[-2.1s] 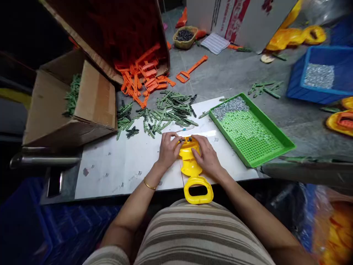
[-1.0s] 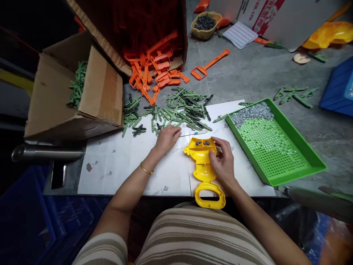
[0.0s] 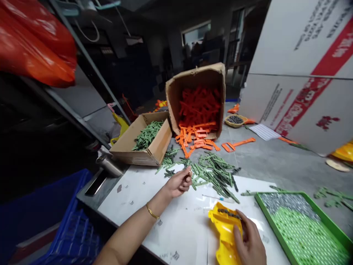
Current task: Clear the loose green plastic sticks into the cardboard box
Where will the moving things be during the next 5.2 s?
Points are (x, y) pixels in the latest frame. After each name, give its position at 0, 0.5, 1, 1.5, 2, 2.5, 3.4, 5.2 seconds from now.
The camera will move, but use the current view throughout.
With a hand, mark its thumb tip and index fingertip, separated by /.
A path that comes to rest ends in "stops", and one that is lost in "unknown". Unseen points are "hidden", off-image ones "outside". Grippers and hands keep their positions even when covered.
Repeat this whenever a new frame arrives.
yellow plastic toy shell: (228, 239) (226, 238) (223, 237) (221, 236) (223, 238) stops
small open cardboard box: (143, 141) (143, 141) (143, 141) (143, 141) (143, 141) (143, 141) (142, 133) (144, 139)
few green plastic sticks: (188, 172) (156, 130) (164, 109) hidden hidden hidden hidden hidden
large bunch of green sticks: (199, 166) (199, 166) (199, 166) (199, 166) (194, 167) (197, 168) (190, 169) (196, 169)
left hand: (194, 167)/(189, 175) (161, 128)/(159, 127) (162, 105)/(162, 106) (187, 185)/(182, 165) (186, 159)/(181, 152) (180, 164)/(179, 155) (145, 131)/(139, 132) (187, 184)/(187, 164)

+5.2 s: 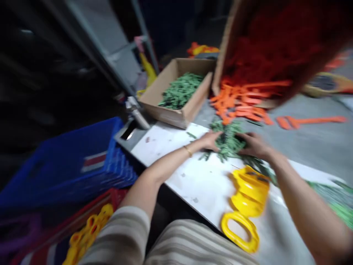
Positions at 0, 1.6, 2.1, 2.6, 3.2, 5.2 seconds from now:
large bunch of green sticks: (228, 140) (180, 93) (180, 93) (180, 93) (180, 93) hidden
right hand: (234, 148)/(234, 136) (189, 82)/(186, 72) (261, 130)/(258, 125) (257, 128)/(254, 124) (225, 133)/(233, 121) (217, 141)/(218, 131)

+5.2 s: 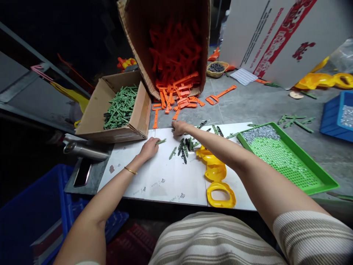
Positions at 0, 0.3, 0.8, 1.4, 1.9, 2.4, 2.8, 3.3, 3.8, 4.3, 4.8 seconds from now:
bunch of green and dark sticks: (188, 146) (195, 141) (192, 137) (191, 136) (128, 99) (121, 104) hidden hidden hidden hidden hidden
few green plastic sticks: hidden hidden hidden hidden (174, 124) (174, 124) (188, 120) (188, 116) (185, 122) (108, 105) hidden
few green and dark sticks: hidden hidden hidden hidden hidden (218, 133) (209, 130) (229, 126) (222, 134) (194, 105) hidden
left hand: (157, 146)/(161, 142) (180, 152)/(178, 140) (186, 149)/(181, 130) (190, 132)/(189, 127) (128, 86)/(130, 88) (136, 117)/(138, 114) (201, 125)/(193, 119) (186, 119)/(186, 116) (182, 122)/(181, 121) (113, 106)/(109, 106) (155, 134)/(160, 131)
right hand: (174, 136)/(171, 128) (203, 131)/(196, 121) (204, 142)/(193, 127) (191, 135)/(183, 128) (133, 97)/(125, 91) unknown

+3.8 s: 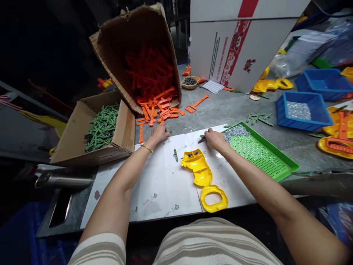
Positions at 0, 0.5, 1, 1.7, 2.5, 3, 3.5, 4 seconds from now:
small open cardboard box: (97, 131) (97, 131) (97, 131) (103, 127) (132, 126) stops
few green plastic sticks: (167, 132) (85, 128) hidden hidden hidden hidden hidden hidden
few green and dark sticks: (202, 138) (170, 117) hidden hidden hidden hidden hidden hidden
green plastic stick: (228, 127) (228, 127) hidden hidden hidden hidden (229, 123) (254, 114)
left hand: (167, 132)/(165, 131) (93, 127)/(89, 127) (140, 149)/(145, 145) (116, 133)/(111, 124) (187, 141)/(184, 138) (179, 141)/(178, 140) (179, 144)/(178, 142) (178, 144)/(177, 142)
right hand: (209, 139)/(206, 137) (173, 120)/(173, 122) unknown

